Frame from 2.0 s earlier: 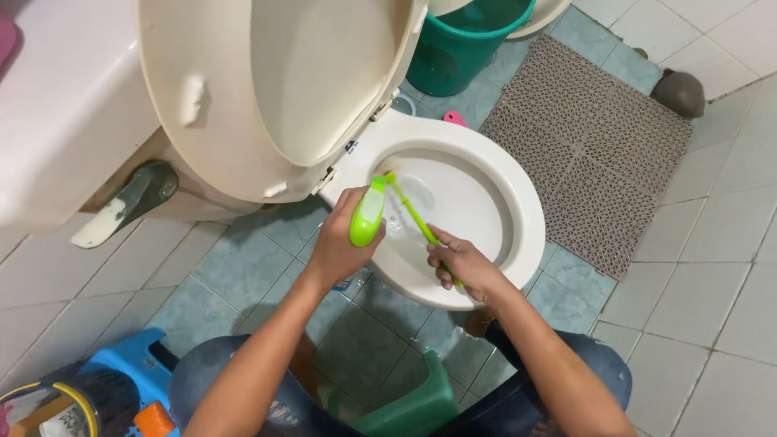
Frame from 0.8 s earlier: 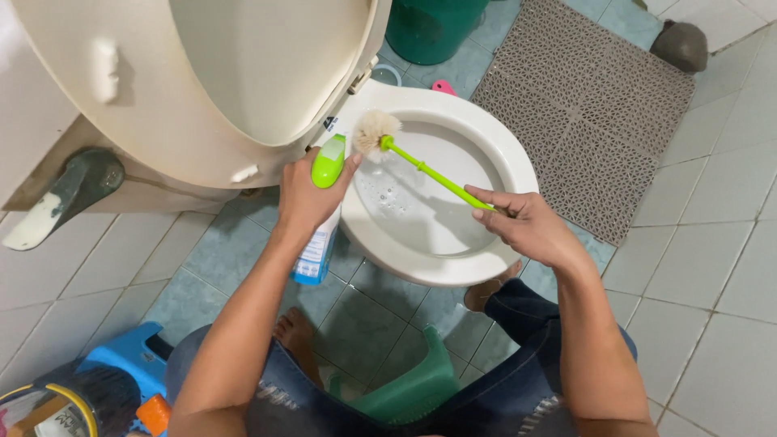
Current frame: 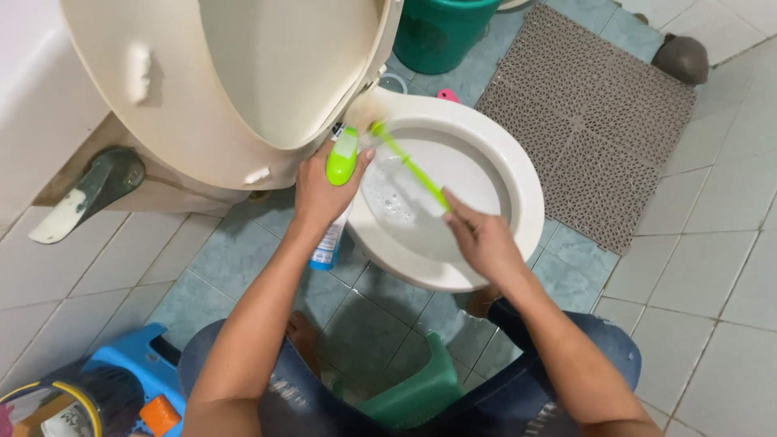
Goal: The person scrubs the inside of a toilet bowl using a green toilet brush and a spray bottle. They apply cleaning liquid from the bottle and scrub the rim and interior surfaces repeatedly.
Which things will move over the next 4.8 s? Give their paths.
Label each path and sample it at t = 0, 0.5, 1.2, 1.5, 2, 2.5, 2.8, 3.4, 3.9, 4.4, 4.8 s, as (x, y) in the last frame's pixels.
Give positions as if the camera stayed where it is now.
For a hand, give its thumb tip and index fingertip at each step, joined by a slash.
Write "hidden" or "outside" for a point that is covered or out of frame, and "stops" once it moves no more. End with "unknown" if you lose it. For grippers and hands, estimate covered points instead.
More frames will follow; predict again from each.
green toilet brush: (414, 168) (418, 158) (404, 193) (406, 191) (416, 157) (466, 135) (464, 142) (413, 198) (414, 197) (411, 192) (420, 161)
spray bottle with green trigger head: (334, 200) (337, 197) (317, 207) (304, 222) (311, 222) (318, 221) (320, 221) (317, 235) (312, 247) (313, 227) (327, 214)
left hand: (373, 153)/(348, 166) (376, 153)/(350, 161) (361, 167)/(339, 163) (344, 173)/(318, 188) (354, 177)/(326, 190) (363, 180)/(336, 188) (366, 180)/(340, 185) (370, 186)/(342, 197) (365, 204)/(336, 213) (360, 183)/(333, 195) (361, 178)/(342, 186)
right hand: (451, 213)/(446, 187) (444, 227)/(441, 195) (451, 232)/(438, 207) (457, 224)/(444, 204) (456, 211)/(448, 189) (489, 196)/(488, 169) (490, 200)/(490, 173) (460, 234)/(445, 209) (461, 227)/(447, 206) (461, 226)/(450, 207) (458, 210)/(451, 184)

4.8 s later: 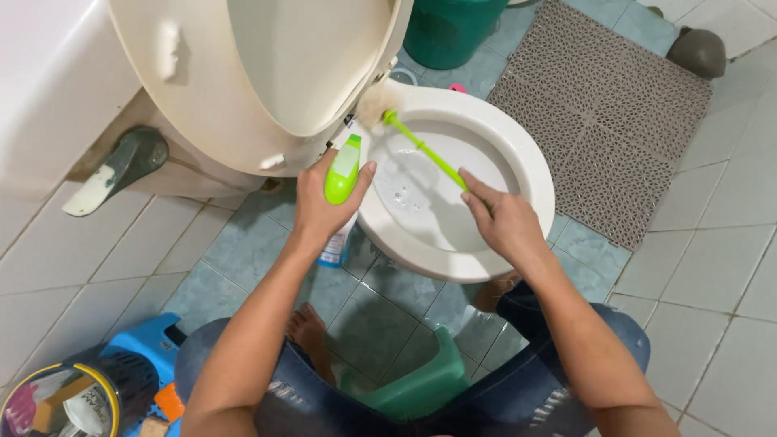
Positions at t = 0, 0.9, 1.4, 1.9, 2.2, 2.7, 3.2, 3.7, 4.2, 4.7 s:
green toilet brush: (430, 153) (422, 164) (451, 129) (414, 174) (408, 180) (452, 161) (415, 195) (442, 142) (420, 166) (449, 139)
spray bottle with green trigger head: (339, 203) (349, 195) (343, 191) (339, 188) (335, 193) (335, 191) (335, 190) (337, 187) (337, 189) (342, 166)
left hand: (373, 167)/(353, 176) (389, 128)/(369, 146) (383, 135)/(355, 139) (383, 158)/(356, 146) (376, 162)/(350, 142) (376, 158)/(350, 143) (373, 157)/(347, 144) (373, 157)/(350, 141) (375, 159)/(351, 145) (375, 144)/(359, 127)
right hand: (467, 201)/(461, 176) (456, 211)/(451, 185) (474, 191)/(472, 160) (458, 219)/(446, 192) (458, 223)/(443, 197) (488, 208)/(482, 189) (466, 231)/(453, 208) (463, 200)/(463, 178) (454, 232)/(448, 192) (462, 213)/(464, 170)

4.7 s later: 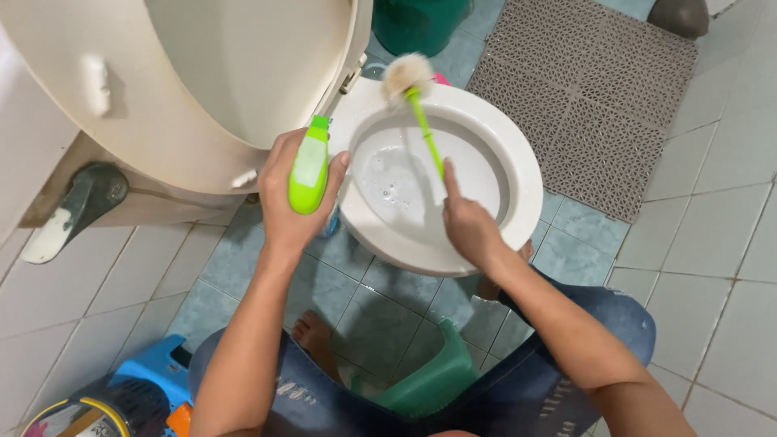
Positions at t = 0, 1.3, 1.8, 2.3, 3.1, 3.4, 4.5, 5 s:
green toilet brush: (427, 135) (418, 129) (395, 151) (401, 149) (386, 171) (401, 148) (395, 142) (395, 151)
spray bottle with green trigger head: (313, 180) (312, 159) (312, 158) (312, 161) (311, 159) (318, 162) (277, 200) (289, 219)
left hand: (344, 153)/(326, 138) (342, 137)/(321, 118) (342, 137)/(321, 118) (343, 140)/(322, 121) (336, 137)/(320, 116) (336, 138)/(321, 117) (292, 170)/(275, 157) (305, 189)/(300, 180)
right hand: (449, 208)/(446, 165) (449, 190)/(444, 149) (431, 204)/(421, 168) (435, 207)/(428, 172) (432, 217)/(424, 191) (437, 205)/(433, 179) (428, 198)/(426, 181) (435, 196)/(433, 184)

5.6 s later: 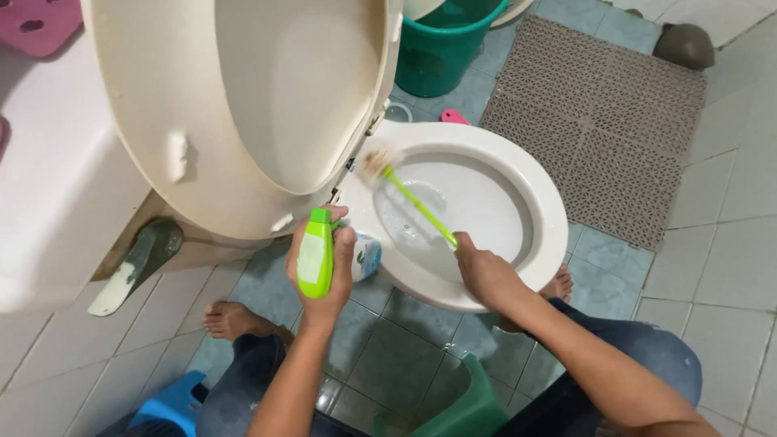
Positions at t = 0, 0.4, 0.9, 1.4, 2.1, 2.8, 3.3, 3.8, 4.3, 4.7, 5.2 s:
green toilet brush: (418, 204) (416, 200) (428, 179) (433, 169) (417, 206) (426, 192) (411, 226) (454, 167) (415, 213) (430, 190) (438, 180)
spray bottle with green trigger head: (330, 255) (341, 257) (344, 254) (345, 250) (360, 284) (342, 271) (344, 266) stops
left hand: (345, 227)/(342, 217) (358, 228)/(353, 216) (358, 224)/(354, 212) (361, 220)/(356, 209) (375, 237)/(369, 246) (358, 232)/(343, 234) (361, 228)/(342, 227) (360, 228)/(343, 226) (363, 231)/(343, 228) (370, 232)/(348, 228) (373, 235)/(350, 230)
right hand: (461, 255)/(459, 245) (462, 248)/(456, 234) (467, 244)/(462, 220) (470, 224)/(466, 211) (466, 254)/(462, 244) (479, 230)/(475, 223) (470, 263)/(462, 259) (487, 222)/(487, 212) (460, 262)/(460, 256) (472, 237)/(473, 227) (474, 234)/(477, 229)

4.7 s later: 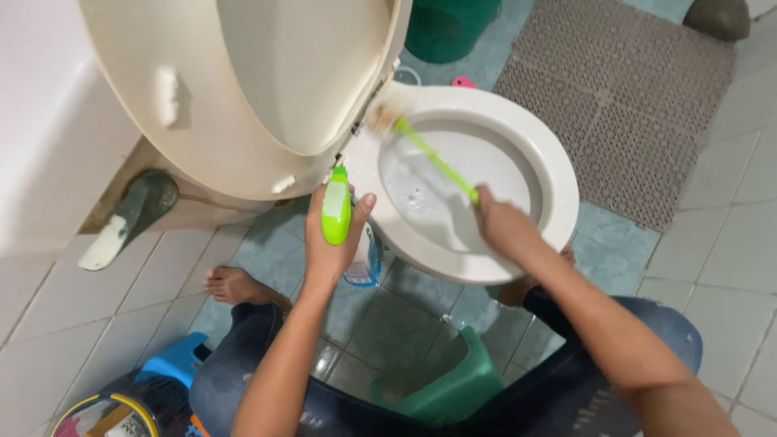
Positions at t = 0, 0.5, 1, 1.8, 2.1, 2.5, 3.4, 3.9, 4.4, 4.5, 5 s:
green toilet brush: (435, 157) (444, 146) (426, 168) (464, 126) (457, 139) (483, 131) (451, 129) (422, 166) (436, 161) (469, 130) (428, 173)
spray bottle with green trigger head: (346, 227) (347, 228) (353, 226) (355, 226) (356, 227) stops
left hand: (370, 195)/(348, 191) (374, 199)/(350, 193) (381, 197)/(355, 191) (388, 203)/(361, 193) (387, 198)/(361, 189) (387, 199)/(363, 188) (387, 198)/(366, 189) stops
right hand: (475, 206)/(477, 197) (478, 203)/(481, 198) (475, 214)/(475, 207) (494, 192)/(498, 183) (494, 195)/(499, 187) (507, 197)/(514, 192) (485, 182)/(490, 181) (467, 221)/(468, 210) (480, 213)/(484, 200) (497, 188)/(503, 185) (469, 226)/(473, 219)

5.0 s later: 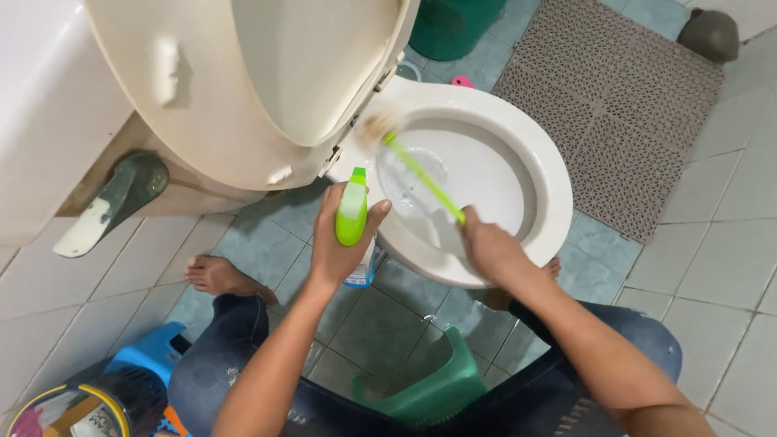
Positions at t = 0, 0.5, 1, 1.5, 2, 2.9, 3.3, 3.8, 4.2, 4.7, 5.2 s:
green toilet brush: (422, 175) (449, 122) (427, 151) (425, 152) (422, 159) (418, 174) (424, 167) (458, 131) (461, 137) (413, 177) (444, 138)
spray bottle with green trigger head: (354, 228) (354, 228) (338, 219) (326, 214) (319, 216) (319, 207) stops
left hand: (383, 204)/(362, 192) (387, 205)/(363, 191) (364, 189)/(343, 183) (353, 178)/(335, 174) (356, 195)/(336, 180) (354, 190)/(334, 169) stops
right hand: (462, 232)/(465, 224) (477, 181)/(481, 180) (457, 213)/(462, 210) (454, 213)/(458, 207) (446, 223)/(452, 220) (462, 226)/(465, 214) (466, 221)/(470, 211) (488, 191)/(492, 189) (490, 200)/(495, 189) (456, 230)/(458, 222) (476, 192)/(482, 189)

